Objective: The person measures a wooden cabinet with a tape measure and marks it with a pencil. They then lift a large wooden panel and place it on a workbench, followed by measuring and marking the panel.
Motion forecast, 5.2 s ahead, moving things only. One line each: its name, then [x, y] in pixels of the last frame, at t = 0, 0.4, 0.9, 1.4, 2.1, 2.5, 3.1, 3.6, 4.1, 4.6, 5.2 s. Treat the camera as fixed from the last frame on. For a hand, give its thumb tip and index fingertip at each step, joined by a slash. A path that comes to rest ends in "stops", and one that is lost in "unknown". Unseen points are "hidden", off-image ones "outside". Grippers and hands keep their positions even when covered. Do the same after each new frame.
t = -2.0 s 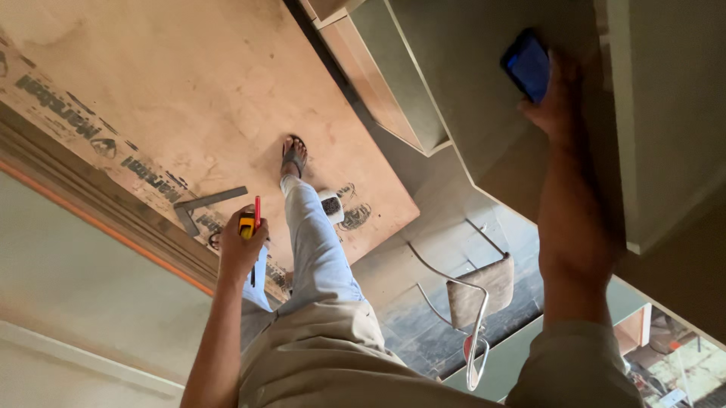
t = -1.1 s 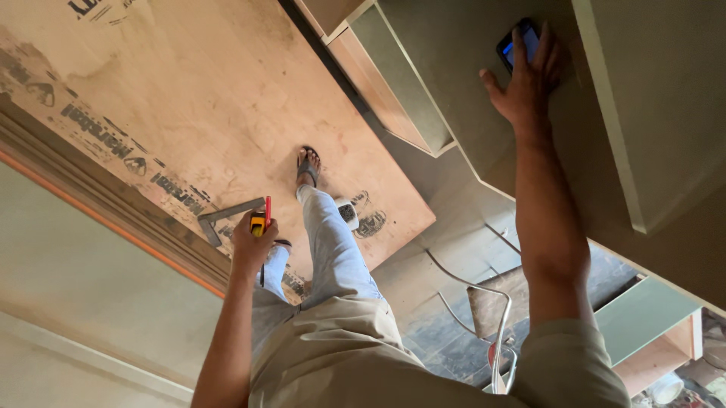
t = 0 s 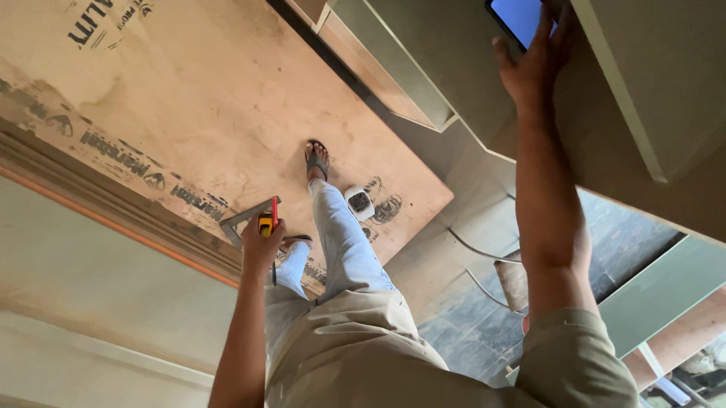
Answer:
black smartphone: [520, 16] [520, 16] [514, 16] [528, 25] [516, 18] [512, 16] [510, 13] [509, 5] [516, 21] [516, 21] hidden
yellow and black tape measure: [265, 224] [277, 212] [278, 208] [276, 207] [265, 218] [269, 209] [273, 214] [270, 214] [274, 214] [214, 290] outside
red pencil: [275, 211] [287, 199] [288, 193] [287, 194] [275, 205] [281, 199] [283, 202] [281, 201] [285, 202] [219, 262] outside
left hand: [281, 223]/[275, 219] [295, 210]/[289, 202] [297, 206]/[289, 193] [296, 206]/[288, 192] [283, 216]/[277, 205] [288, 211]/[281, 199] [290, 213]/[284, 202] [287, 212]/[281, 203] [289, 214]/[281, 202] [225, 287]/[202, 275] outside
right hand: [497, 47]/[545, 7] [473, 61]/[521, 31] [488, 27]/outside [384, 128]/[410, 98] [506, 57]/[550, 17] [497, 58]/[540, 14] [494, 47]/outside [489, 45]/outside [487, 47]/outside [217, 275]/[220, 268] outside

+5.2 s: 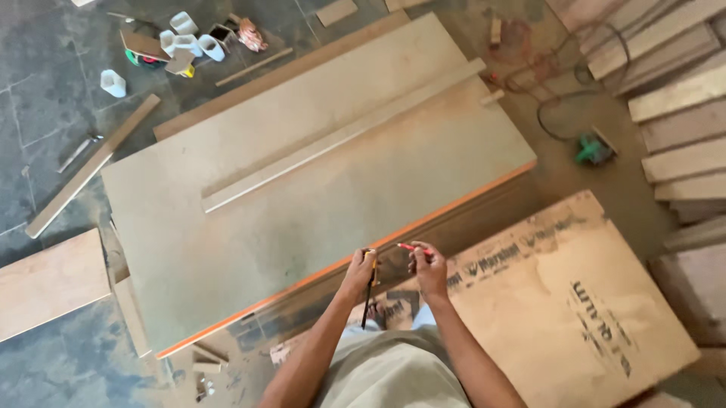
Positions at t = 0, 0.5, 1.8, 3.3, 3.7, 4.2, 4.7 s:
yellow and black tape measure: [372, 264] [367, 124] outside outside outside outside outside
red pencil: [415, 249] [395, 103] outside outside outside outside outside
left hand: [372, 252]/[374, 254] [364, 120]/[373, 126] outside outside outside outside outside
right hand: [417, 249]/[412, 246] [396, 108]/[390, 104] outside outside outside outside outside

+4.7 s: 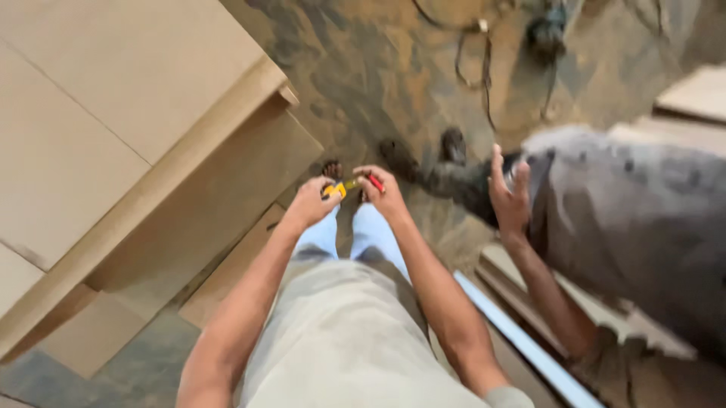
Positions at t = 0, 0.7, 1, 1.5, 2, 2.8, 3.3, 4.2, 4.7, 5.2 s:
yellow and black tape measure: [334, 190] [327, 225] [327, 233] [324, 239] [318, 277] [304, 287] [297, 291] [279, 287] [273, 281] [248, 289]
red pencil: [375, 182] [352, 191] [349, 199] [347, 201] [336, 254] [331, 275] [320, 273] [302, 267] [312, 243] [304, 307]
left hand: [340, 192]/[333, 181] [333, 224]/[321, 216] [335, 234]/[323, 227] [330, 240]/[319, 231] [323, 275]/[316, 263] [307, 285]/[301, 269] [297, 289]/[296, 273] [285, 283]/[281, 267] [271, 277]/[268, 263] [240, 284]/[249, 275]
right hand: [359, 178]/[355, 171] [341, 201]/[334, 197] [339, 210]/[332, 205] [333, 214]/[329, 204] [329, 261]/[321, 256] [320, 278]/[317, 271] [313, 280]/[308, 273] [306, 267]/[297, 264] [302, 245]/[296, 241] [283, 307]/[253, 302]

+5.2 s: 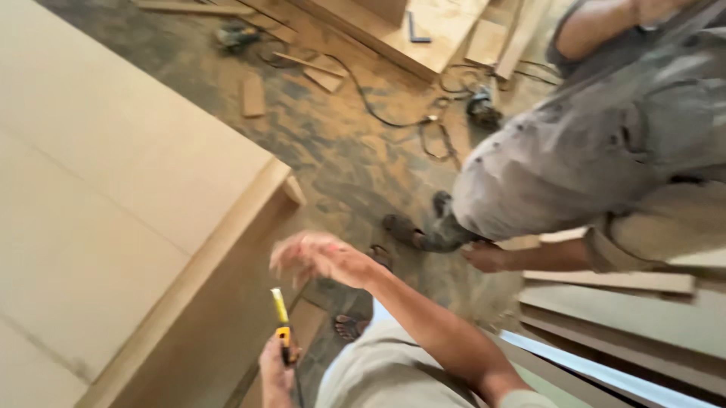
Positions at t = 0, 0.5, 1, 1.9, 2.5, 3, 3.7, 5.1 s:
yellow and black tape measure: [284, 339] [286, 342] [293, 343] [296, 345] [297, 341] [267, 338] [261, 342] [287, 335]
red pencil: [326, 247] [309, 244] [313, 296] [313, 296] [313, 287] [289, 289] [285, 280] [312, 278]
left hand: [276, 333]/[283, 326] [279, 338]/[284, 330] [298, 338]/[295, 332] [300, 346]/[289, 338] [302, 340]/[290, 332] [278, 334]/[266, 325] [270, 340]/[256, 331] [294, 334]/[281, 325]
right hand: [308, 241]/[286, 252] [299, 240]/[286, 235] [301, 302]/[300, 299] [305, 305]/[299, 301] [302, 294]/[297, 291] [281, 298]/[272, 294] [280, 289]/[272, 285] [304, 285]/[298, 284]

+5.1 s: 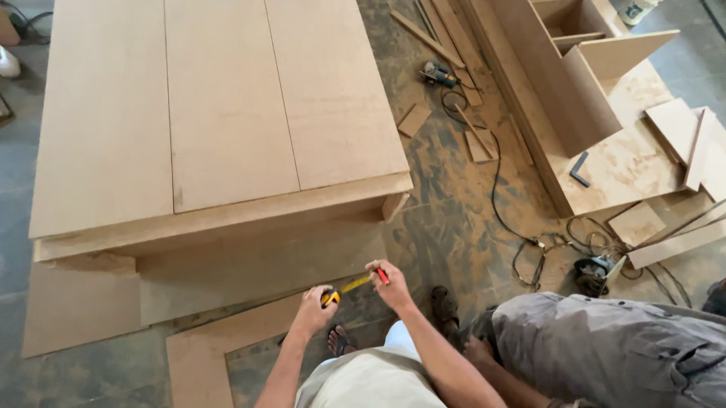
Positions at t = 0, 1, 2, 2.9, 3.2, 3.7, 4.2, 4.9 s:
yellow and black tape measure: [330, 298] [322, 295] [331, 305] [320, 295] [312, 304] [318, 289] [316, 269] [254, 279]
red pencil: [382, 275] [385, 281] [371, 284] [383, 254] [366, 266] [336, 292] [325, 270] [264, 281]
left hand: [334, 302]/[329, 288] [327, 300]/[321, 285] [338, 309]/[333, 295] [329, 305]/[321, 287] [320, 304]/[311, 300] [314, 290]/[325, 284] [304, 272]/[309, 262] [138, 308]/[141, 299]
right hand: [373, 274]/[369, 270] [373, 273]/[369, 272] [362, 285]/[359, 278] [370, 257]/[365, 247] [354, 264]/[350, 259] [322, 294]/[327, 280] [306, 274]/[311, 261] [255, 284]/[247, 279]

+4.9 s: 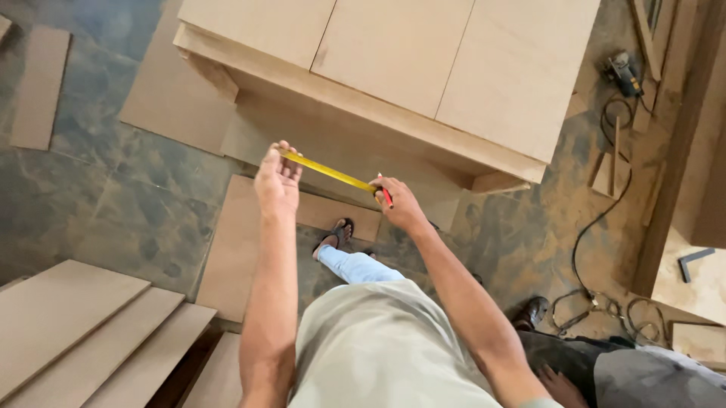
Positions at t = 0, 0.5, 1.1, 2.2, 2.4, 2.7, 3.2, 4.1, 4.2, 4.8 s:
yellow and black tape measure: [380, 190] [303, 182] [291, 187] [242, 185] [242, 183] [245, 183] [248, 181] [291, 186] [295, 184] [280, 190]
red pencil: [387, 197] [315, 180] [300, 190] [243, 189] [244, 186] [248, 185] [255, 184] hidden hidden hidden
left hand: [272, 154]/[276, 147] [283, 168]/[288, 168] [280, 160]/[290, 167] [240, 155]/[248, 160] [240, 153]/[249, 159] [244, 154]/[251, 159] [242, 146]/[248, 153] [179, 170]/[182, 180] [169, 168]/[171, 180] [168, 164]/[172, 173]
right hand: [378, 195]/[372, 186] [300, 177]/[300, 172] [290, 186]/[294, 179] [232, 185]/[240, 178] [234, 183]/[242, 176] [237, 181]/[245, 175] [242, 181]/[249, 175] [305, 168]/[298, 173] [306, 166]/[298, 173] [290, 169]/[284, 173]

